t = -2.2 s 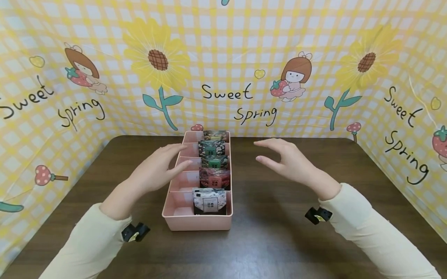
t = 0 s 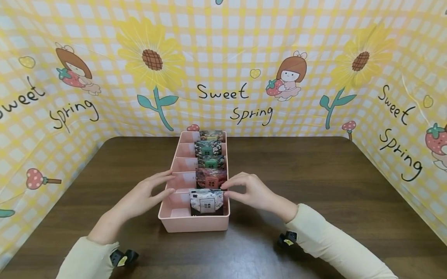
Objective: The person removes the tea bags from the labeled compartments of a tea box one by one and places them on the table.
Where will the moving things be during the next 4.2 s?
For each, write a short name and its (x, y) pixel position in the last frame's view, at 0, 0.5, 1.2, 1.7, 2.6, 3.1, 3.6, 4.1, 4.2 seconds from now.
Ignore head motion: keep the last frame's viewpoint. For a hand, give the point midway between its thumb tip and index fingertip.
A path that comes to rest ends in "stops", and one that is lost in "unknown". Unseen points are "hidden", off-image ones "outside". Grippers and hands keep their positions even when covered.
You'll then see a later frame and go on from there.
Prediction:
white and black tea bag: (207, 204) (207, 204) (207, 204) (207, 202) (211, 187) (216, 176) (229, 167) (244, 157) (244, 157)
right hand: (216, 190) (214, 191) (214, 189) (213, 186) (219, 171) (228, 161) (239, 153) (252, 144) (253, 144)

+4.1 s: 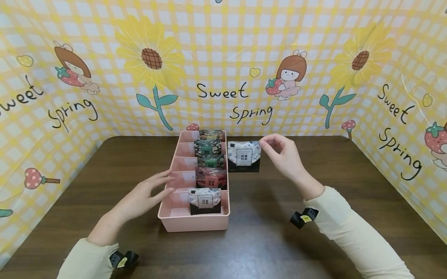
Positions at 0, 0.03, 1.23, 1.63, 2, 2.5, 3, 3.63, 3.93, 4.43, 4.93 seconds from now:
white and black tea bag: hidden hidden (245, 145) (245, 149) (245, 150) (245, 151) (242, 151) (240, 150) (241, 152) stops
right hand: (252, 143) (253, 143) (251, 134) (251, 138) (249, 139) (250, 141) (246, 141) (246, 142) (243, 143) (244, 142) (244, 138)

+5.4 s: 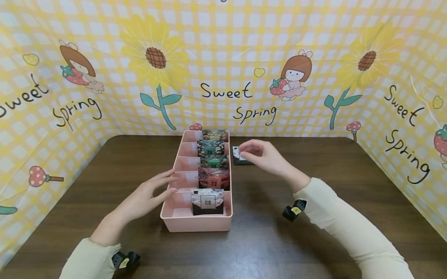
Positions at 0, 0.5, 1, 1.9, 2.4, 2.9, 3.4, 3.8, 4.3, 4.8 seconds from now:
white and black tea bag: (207, 201) (207, 201) (207, 201) (210, 200) (212, 190) (216, 183) (221, 178) (229, 174) (244, 170) (255, 165)
right hand: (232, 152) (218, 180) (213, 187) (214, 185) (219, 176) (223, 167) (230, 164) (238, 159) (251, 156) (262, 151)

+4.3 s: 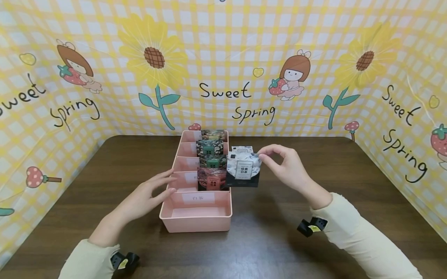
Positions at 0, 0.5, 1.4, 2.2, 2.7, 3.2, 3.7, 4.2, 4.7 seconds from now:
white and black tea bag: (243, 170) (254, 164) (269, 155) (275, 151) (276, 150) (276, 149) (272, 150) stops
right hand: (251, 156) (262, 150) (274, 144) (279, 140) (279, 140) (279, 138) (274, 139) stops

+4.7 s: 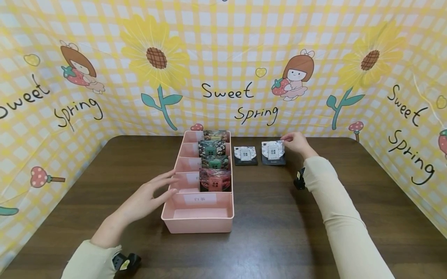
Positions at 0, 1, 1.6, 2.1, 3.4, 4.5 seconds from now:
right hand: (274, 141) (273, 143) (271, 142) (265, 140) (230, 166) (221, 172)

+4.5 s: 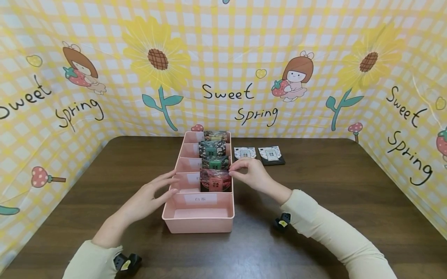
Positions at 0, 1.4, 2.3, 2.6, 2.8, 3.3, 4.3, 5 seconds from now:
red and black tea bag: (216, 181) (227, 166) (249, 162) (257, 159) (263, 158) (275, 157) (297, 155) (303, 152)
right hand: (221, 172) (234, 153) (257, 150) (265, 148) (270, 146) (283, 145) (302, 143) (306, 139)

